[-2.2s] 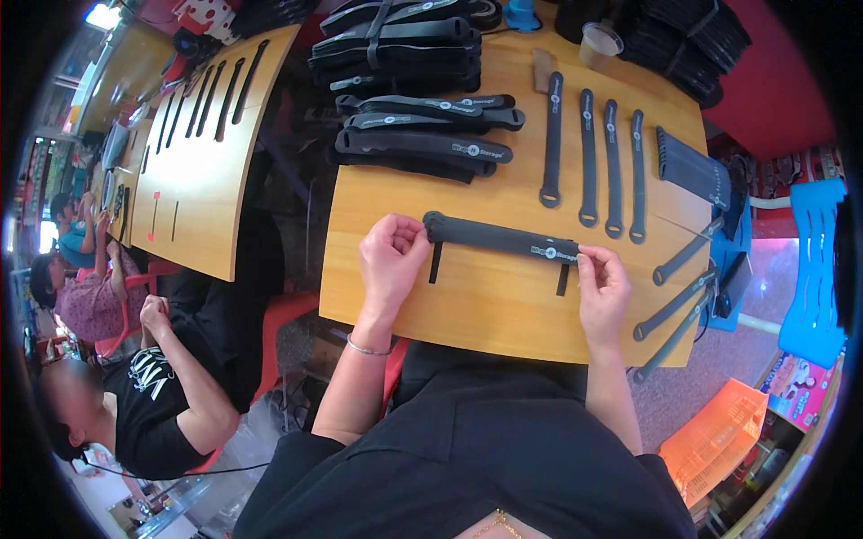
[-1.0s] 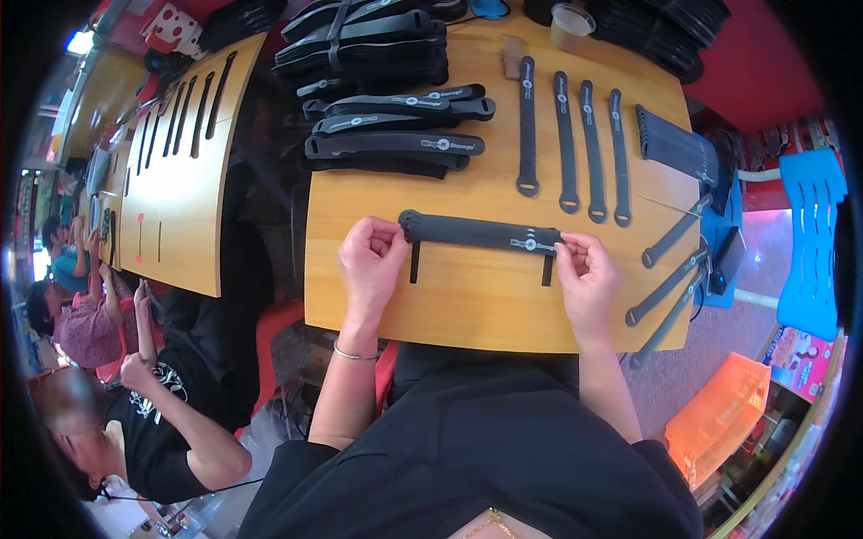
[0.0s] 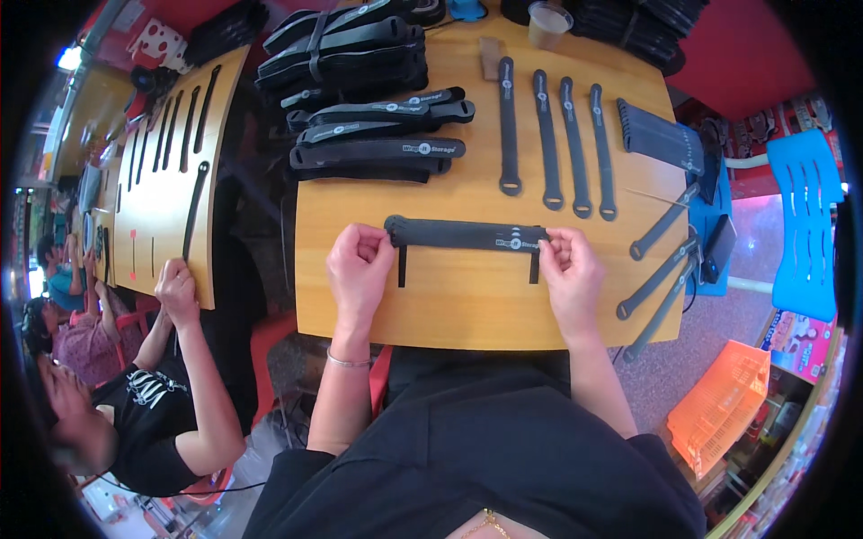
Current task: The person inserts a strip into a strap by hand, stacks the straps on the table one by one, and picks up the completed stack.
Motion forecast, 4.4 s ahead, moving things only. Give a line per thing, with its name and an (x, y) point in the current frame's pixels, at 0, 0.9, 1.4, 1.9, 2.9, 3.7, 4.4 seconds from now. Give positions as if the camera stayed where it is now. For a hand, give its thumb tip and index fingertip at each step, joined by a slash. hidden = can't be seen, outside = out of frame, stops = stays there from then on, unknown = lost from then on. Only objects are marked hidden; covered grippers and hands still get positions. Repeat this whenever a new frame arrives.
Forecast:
left hand: (390, 236)/(386, 236) (388, 236)/(384, 235) (388, 236)/(384, 235) (504, 280)/(498, 233) (501, 272)/(479, 213) unknown
right hand: (546, 240)/(554, 230) (546, 240)/(556, 227) (546, 240)/(557, 225) (548, 238)/(560, 218) (567, 230)/(565, 226) (795, 372)/(837, 331) unknown

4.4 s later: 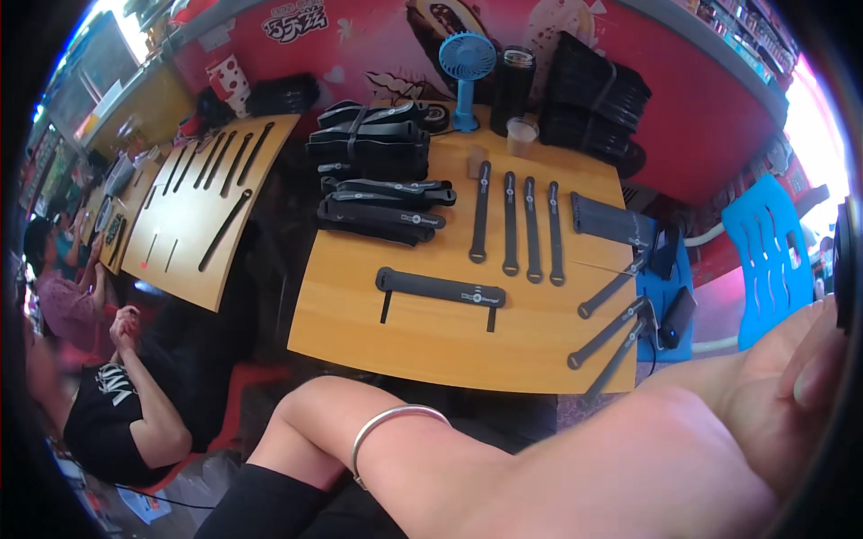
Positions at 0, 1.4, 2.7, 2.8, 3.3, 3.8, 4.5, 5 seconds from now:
dark gray logo strap: (616, 360) (613, 360) (464, 341) (451, 333) (441, 319) (444, 311) stops
right hand: (781, 338)/(803, 287) (645, 311)/(652, 285) (520, 328)/(516, 316) (515, 325)/(510, 314) (513, 314)/(507, 306) (511, 312)/(512, 303) (510, 308)/(514, 299) (509, 308)/(517, 298)

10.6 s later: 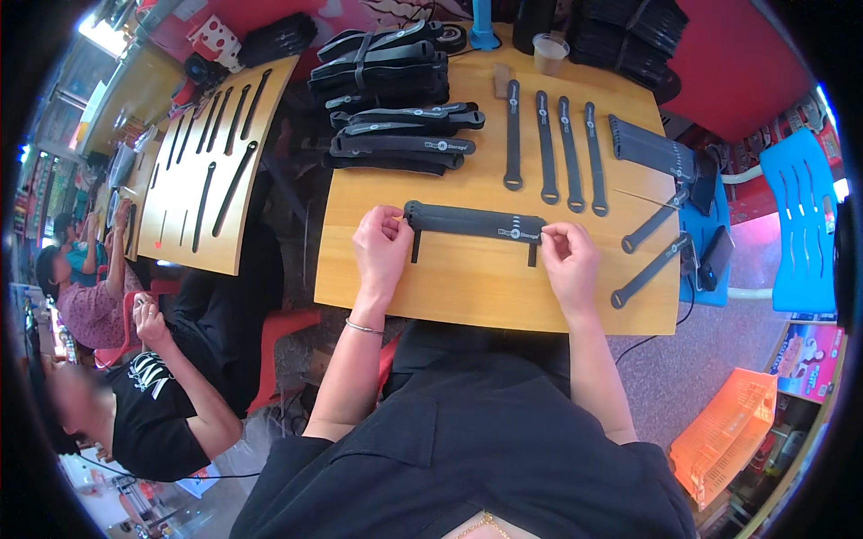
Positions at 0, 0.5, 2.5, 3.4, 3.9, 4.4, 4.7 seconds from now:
dark gray logo strap: (651, 271) (651, 271) (651, 271) (576, 304) (489, 280) (477, 247) (472, 238)
left hand: (406, 221)/(404, 213) (482, 260)/(485, 229) outside (542, 322)/(542, 295) (438, 264)/(446, 259) (409, 243)/(410, 236) (405, 232)/(405, 224)
right hand: (547, 233)/(551, 228) (522, 246)/(521, 234) unknown

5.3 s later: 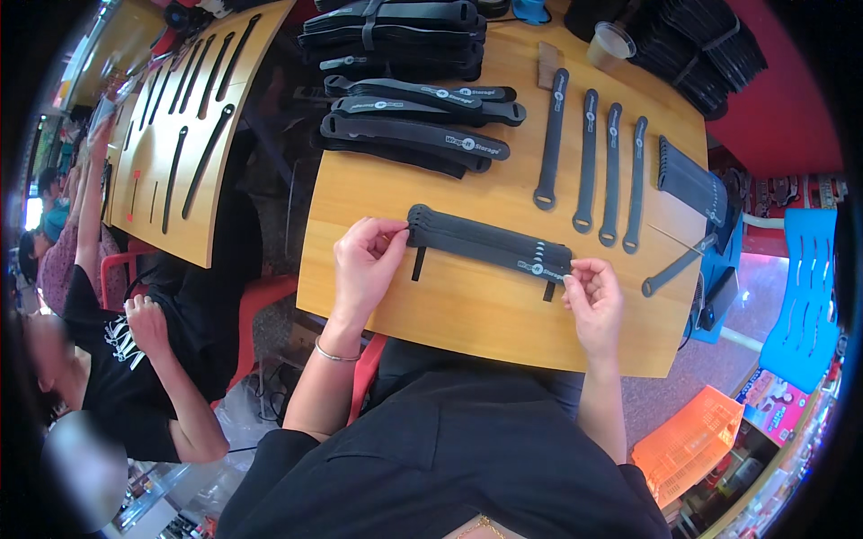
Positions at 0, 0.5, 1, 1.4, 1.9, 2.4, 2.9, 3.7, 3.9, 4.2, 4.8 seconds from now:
left hand: (406, 232)/(406, 227) (407, 232)/(405, 228) (408, 230)/(404, 229) (408, 231)/(403, 229) (408, 231)/(403, 229) (408, 231)/(403, 229) (408, 231)/(403, 229) (406, 230)/(401, 229) (406, 231)/(401, 229) (406, 231)/(401, 229) (484, 283)/(484, 243)

